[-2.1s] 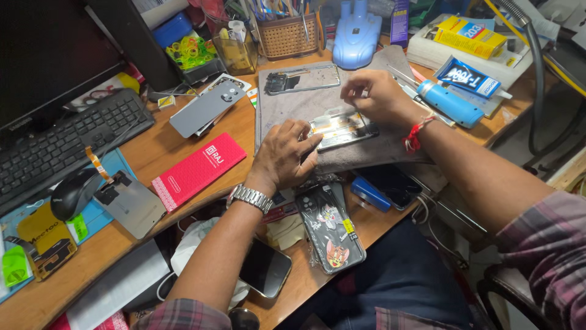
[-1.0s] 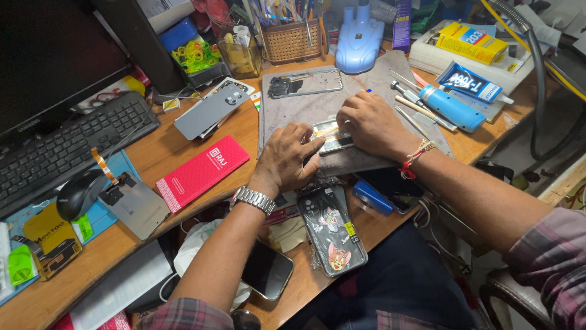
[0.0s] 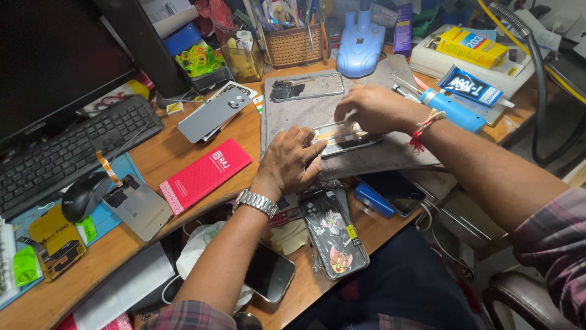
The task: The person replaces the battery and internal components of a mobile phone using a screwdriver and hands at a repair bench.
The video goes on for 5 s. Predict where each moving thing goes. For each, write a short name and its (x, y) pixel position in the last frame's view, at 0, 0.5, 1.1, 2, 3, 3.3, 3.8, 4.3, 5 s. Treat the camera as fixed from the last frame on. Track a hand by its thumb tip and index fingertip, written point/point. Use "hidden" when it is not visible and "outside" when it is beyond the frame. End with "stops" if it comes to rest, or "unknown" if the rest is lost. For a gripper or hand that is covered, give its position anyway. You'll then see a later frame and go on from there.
left hand: (319, 162)/(324, 143) (318, 163)/(323, 142) (319, 163)/(324, 143) (319, 163)/(324, 143) (321, 164)/(327, 144) (320, 165)/(326, 144) (324, 164)/(327, 143) (327, 167)/(336, 139) (322, 167)/(320, 143)
right hand: (348, 122)/(341, 119) (349, 125)/(347, 125) (350, 133)/(349, 128) (356, 133)/(349, 131) (353, 134)/(342, 119) (358, 134)/(351, 120) (359, 140)/(346, 127) (347, 134)/(339, 115) (327, 143)/(338, 111)

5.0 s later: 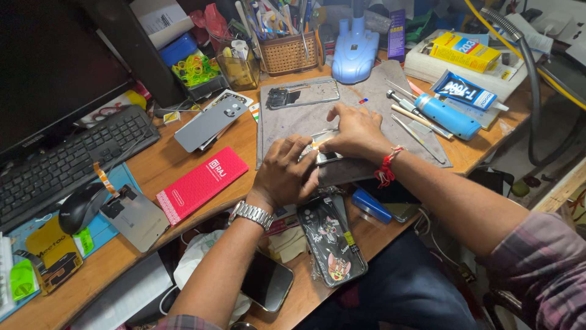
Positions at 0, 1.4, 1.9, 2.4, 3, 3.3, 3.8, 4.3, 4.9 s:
left hand: (316, 174)/(314, 150) (316, 176)/(319, 149) (314, 175)/(312, 153) (314, 174)/(311, 153) (315, 176)/(319, 154) (314, 178)/(318, 160) (332, 164)/(326, 159) (315, 172)/(297, 133) (265, 142)/(267, 126)
right hand: (321, 149)/(332, 118) (341, 139)/(330, 142) (327, 151)/(327, 147) (334, 163)/(332, 147) (346, 162)/(341, 132) (352, 156)/(346, 143) (355, 161)/(345, 142) (419, 104)/(420, 77) (468, 101)/(483, 85)

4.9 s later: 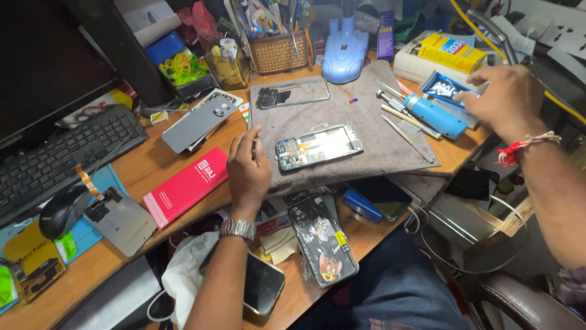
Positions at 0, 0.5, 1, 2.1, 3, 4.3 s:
left hand: (258, 141)/(260, 126) (276, 154)/(278, 147) (275, 150)/(275, 142) (271, 156)/(270, 146) (276, 152)/(274, 140) (280, 152)/(276, 139)
right hand: (458, 100)/(473, 85) (342, 158)/(341, 133) (334, 179)/(331, 136) (334, 176)/(328, 129) (348, 148)/(351, 123) (475, 122)/(481, 110)

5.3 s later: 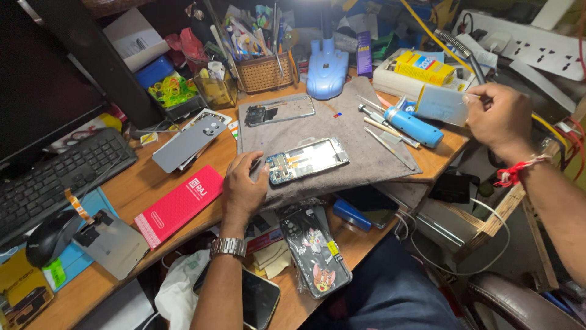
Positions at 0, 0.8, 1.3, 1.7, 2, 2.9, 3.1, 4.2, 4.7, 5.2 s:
silver phone battery with green tab: (443, 105) (339, 219) (377, 222) (354, 109) (318, 128) (313, 152) (314, 152) (310, 154) stops
left hand: (265, 167)/(260, 154) (325, 227)/(320, 208) (343, 249)/(332, 228) (333, 183)/(317, 157) (343, 187)/(320, 164) (354, 197)/(323, 166) (353, 197)/(324, 166) (289, 154)/(292, 143) (293, 145)/(292, 145) (294, 146)/(292, 146)
right hand: (466, 95)/(471, 96) (364, 239)/(366, 224) (392, 214)/(378, 210) (369, 110)/(363, 103) (329, 127)/(323, 119) (318, 146)/(311, 138) (319, 146)/(313, 139) (328, 149)/(317, 133) (328, 151)/(316, 139) (324, 151)/(321, 148)

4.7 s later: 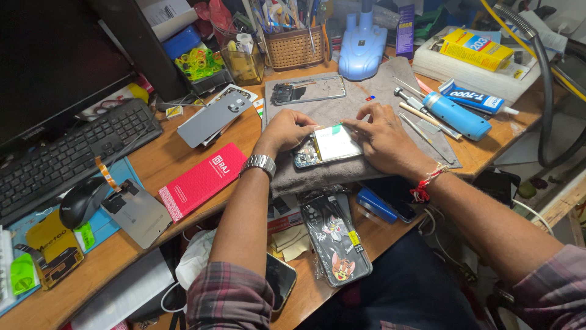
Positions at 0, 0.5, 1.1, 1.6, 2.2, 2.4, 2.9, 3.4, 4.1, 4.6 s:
opened phone body: (331, 149) (331, 150) (337, 145) (336, 145) (337, 142) (338, 143) (337, 145) (343, 143) stops
left hand: (318, 130)/(317, 130) (319, 131)/(316, 130) (330, 155)/(313, 123) (332, 170)/(320, 136) (335, 159)/(323, 138) (335, 159)/(323, 139) (333, 157)/(326, 133) (331, 153)/(331, 139) (333, 153)/(331, 119) (332, 134)/(333, 134)
right hand: (356, 139)/(344, 125) (351, 139)/(348, 135) (371, 133)/(359, 130) (371, 146)/(355, 143) (360, 153)/(365, 144) (359, 157)/(353, 117) (358, 158)/(347, 131) (358, 154)/(342, 126) (359, 154)/(349, 107) (358, 154)/(350, 107)

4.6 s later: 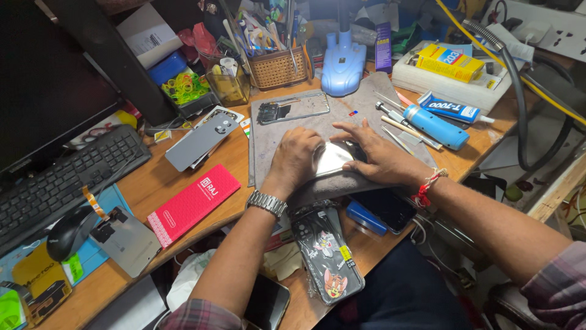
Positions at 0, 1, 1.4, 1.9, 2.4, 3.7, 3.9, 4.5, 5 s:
opened phone body: (330, 159) (331, 159) (331, 158) (330, 156) (328, 158) (327, 157) (326, 154) (320, 162) (303, 164)
silver phone battery with green tab: (332, 159) (333, 159) (334, 157) (333, 155) (330, 157) (329, 156) (329, 152) (328, 158) (317, 158)
left hand: (319, 150)/(320, 150) (328, 171)/(323, 159) (327, 168)/(324, 158) (328, 161)/(326, 158) (317, 167)/(305, 142) (319, 168)/(315, 156) (321, 165)/(314, 154) (277, 162)/(277, 148) (280, 172)/(279, 155)
right hand: (345, 169)/(334, 123) (345, 164)/(333, 130) (340, 168)/(324, 127) (335, 163)/(322, 132) (343, 153)/(335, 134) (342, 159)/(331, 139) (341, 160)/(328, 130) (337, 163)/(330, 128) (309, 186)/(302, 149)

